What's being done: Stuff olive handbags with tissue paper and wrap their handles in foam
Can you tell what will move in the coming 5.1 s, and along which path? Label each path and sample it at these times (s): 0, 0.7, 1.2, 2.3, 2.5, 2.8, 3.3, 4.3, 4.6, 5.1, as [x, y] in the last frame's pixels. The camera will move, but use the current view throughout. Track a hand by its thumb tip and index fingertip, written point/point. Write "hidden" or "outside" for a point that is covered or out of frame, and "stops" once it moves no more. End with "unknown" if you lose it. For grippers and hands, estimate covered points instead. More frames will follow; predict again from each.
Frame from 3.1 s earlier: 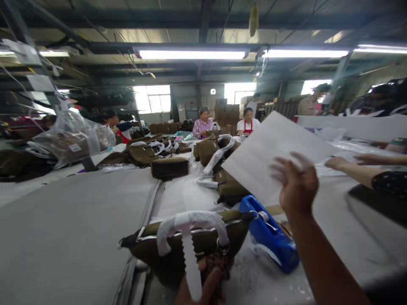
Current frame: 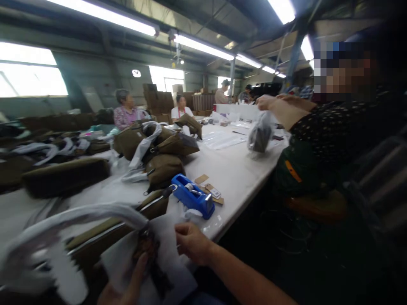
olive handbag: hidden hidden [85, 264] [67, 278] stops
white foam sheet: [149, 263] [142, 264] [137, 265] [133, 258] [131, 289] outside [141, 286] [138, 289] [138, 289] [133, 295]

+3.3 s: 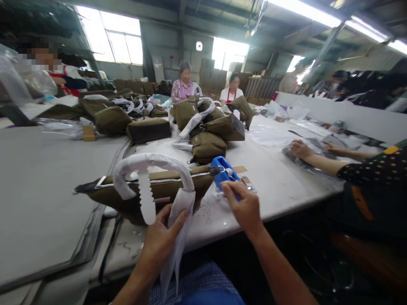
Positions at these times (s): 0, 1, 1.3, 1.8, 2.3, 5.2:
left hand: [188, 210]/[183, 207] [187, 210]/[184, 208] [188, 209]/[183, 206] [187, 210]/[185, 206] [186, 212]/[187, 208] [177, 234]/[173, 225]
right hand: [224, 185]/[220, 184] [250, 196]/[248, 199] [251, 199]/[250, 203] [188, 211]/[188, 218] [186, 200]/[198, 216] [245, 177]/[241, 180]

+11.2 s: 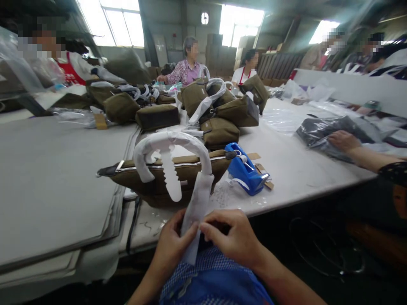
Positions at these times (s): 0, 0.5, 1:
right hand: [199, 227]/[198, 233] [195, 213]/[204, 215] [217, 213]/[211, 202]

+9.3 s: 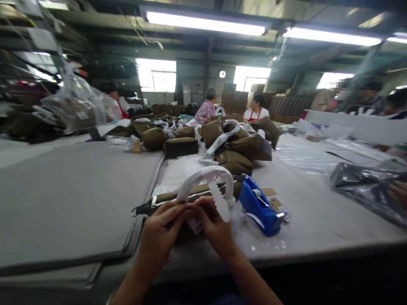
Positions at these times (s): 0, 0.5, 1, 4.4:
olive handbag: [188, 212] [188, 215] [188, 216] [191, 198]
white foam sheet: [234, 219] [227, 210] [227, 209] [195, 200]
left hand: [187, 212]/[191, 206] [182, 215]/[189, 209] [184, 216]/[185, 205] [188, 194]/[193, 188]
right hand: [196, 207]/[195, 207] [192, 211]/[192, 207] [193, 214]/[194, 210] [204, 193]/[199, 177]

